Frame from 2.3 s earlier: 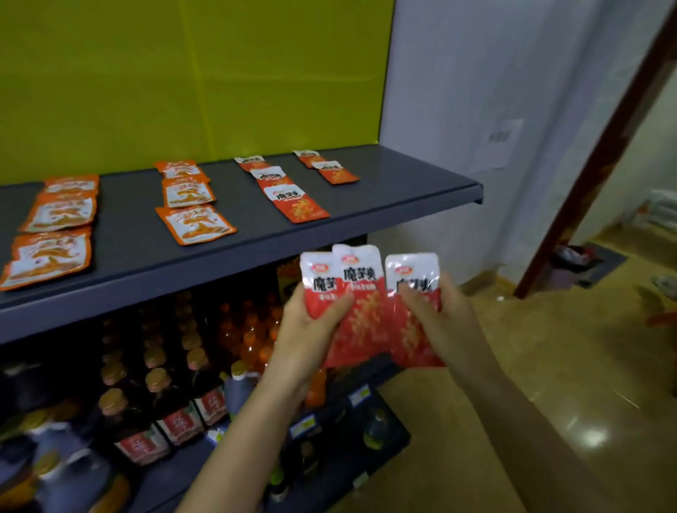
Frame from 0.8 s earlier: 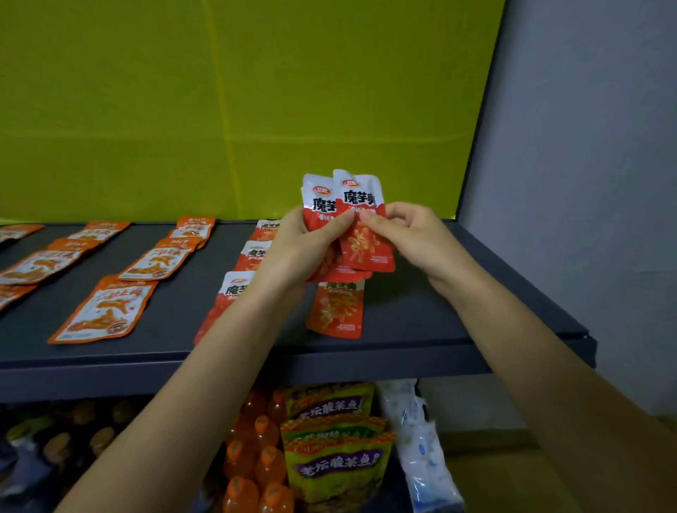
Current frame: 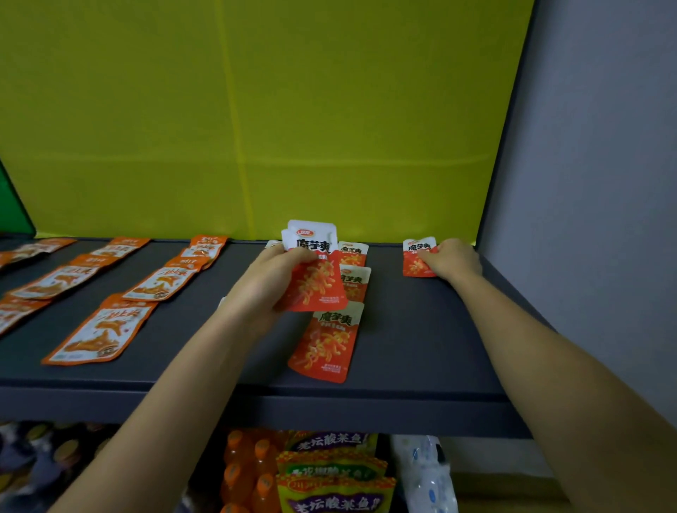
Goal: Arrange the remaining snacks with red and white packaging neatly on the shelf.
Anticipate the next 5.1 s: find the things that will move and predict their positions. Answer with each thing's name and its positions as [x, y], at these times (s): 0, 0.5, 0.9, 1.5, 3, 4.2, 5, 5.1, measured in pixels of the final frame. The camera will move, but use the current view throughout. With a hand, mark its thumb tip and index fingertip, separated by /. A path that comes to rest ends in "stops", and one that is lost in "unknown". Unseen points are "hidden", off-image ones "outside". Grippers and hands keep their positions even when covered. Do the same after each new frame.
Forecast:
red and white snack packet: [314, 267] [366, 265] [462, 239] [430, 273] [434, 283] stops
red and white snack packet: [288, 239] [332, 244] [412, 296] [450, 344] [442, 336] [461, 338] [472, 339] [472, 339]
left hand: [317, 253]/[319, 251] [371, 256]/[369, 250] [412, 277]/[424, 274] [450, 312]/[421, 305] [425, 277]/[411, 274] [429, 308]/[424, 295] [332, 271]/[326, 266] [332, 269]/[328, 261]
right hand: [417, 249]/[432, 261] [399, 217]/[397, 258] [465, 224]/[470, 245] [430, 261]/[442, 284] [436, 277]/[435, 260] [469, 304]/[455, 279] [351, 277]/[355, 270] [352, 278]/[358, 268]

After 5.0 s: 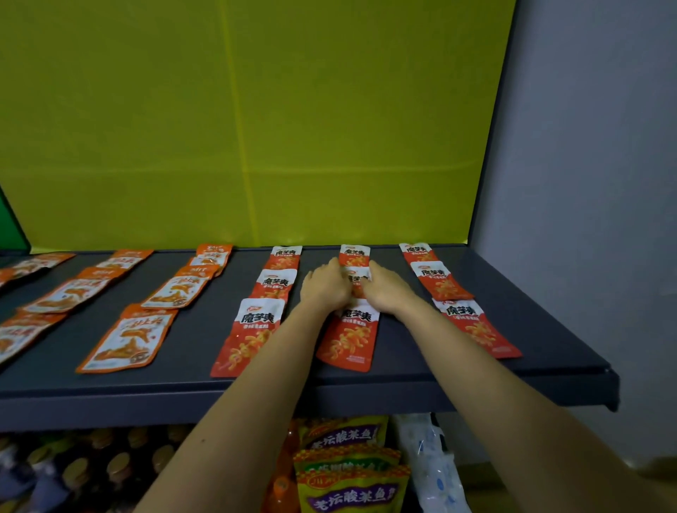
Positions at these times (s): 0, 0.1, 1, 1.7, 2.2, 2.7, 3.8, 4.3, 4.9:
red and white snack packet: [350, 335] [350, 335] [355, 334] [376, 333] stops
left hand: [343, 271]/[335, 268] [343, 270]/[336, 263] [328, 311]/[336, 303] [359, 315]/[349, 300] [261, 275]/[264, 258] [263, 292]/[261, 288] [165, 280]/[166, 280] [164, 277]/[170, 275] [127, 316]/[133, 306]
right hand: [361, 276]/[362, 270] [362, 277]/[365, 268] [368, 310]/[380, 284] [377, 307]/[383, 275] [347, 284]/[352, 262] [276, 292]/[287, 287] [190, 279]/[217, 268] [191, 277]/[215, 263] [163, 303]/[202, 271]

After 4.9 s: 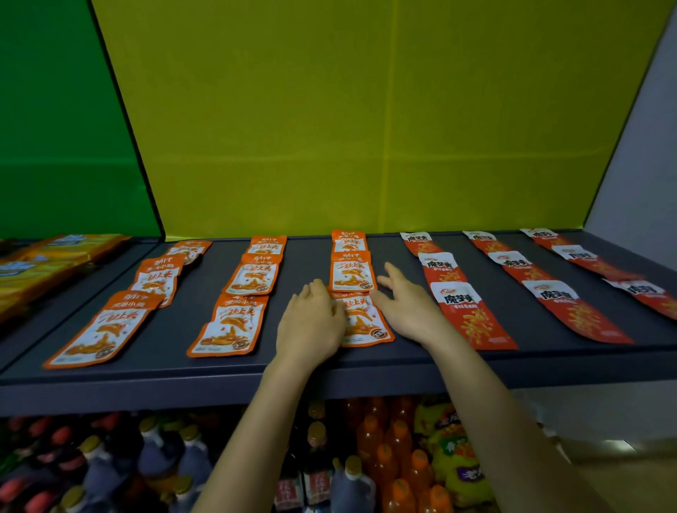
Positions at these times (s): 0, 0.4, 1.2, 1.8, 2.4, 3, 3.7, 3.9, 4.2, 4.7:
left hand: [338, 296]/[324, 288] [344, 296]/[328, 270] [237, 266]/[235, 256] [234, 294]/[240, 293] [146, 283]/[147, 281] [144, 272]/[151, 259] [111, 305]/[120, 305] [112, 305]/[122, 288] outside/[10, 240] outside
right hand: [369, 285]/[385, 254] [370, 288]/[376, 265] [285, 266]/[300, 242] [252, 294]/[274, 270] [163, 264]/[176, 271] [169, 269]/[195, 252] [129, 301]/[163, 276] [124, 302]/[157, 280] [85, 269]/[121, 250] outside/[26, 273]

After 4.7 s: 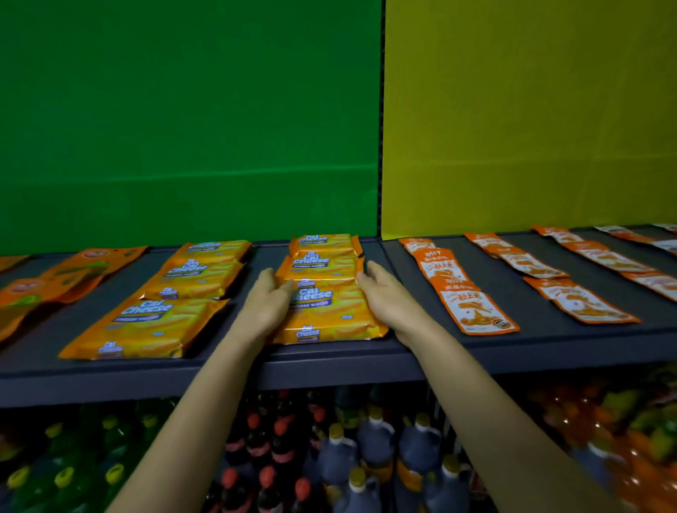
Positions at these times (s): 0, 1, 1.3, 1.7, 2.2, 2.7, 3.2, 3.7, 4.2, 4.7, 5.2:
left hand: [292, 280]/[292, 273] [264, 259]/[269, 252] [150, 255]/[162, 255] [123, 299]/[125, 280] [123, 297]/[140, 290] [106, 290]/[121, 278] outside outside outside outside outside
right hand: [357, 269]/[358, 262] [346, 254]/[355, 235] [250, 265]/[261, 250] [190, 292]/[218, 263] [187, 288]/[198, 276] [187, 285]/[208, 271] [30, 277]/[69, 253] [20, 295]/[61, 279] [33, 295]/[73, 275] outside outside

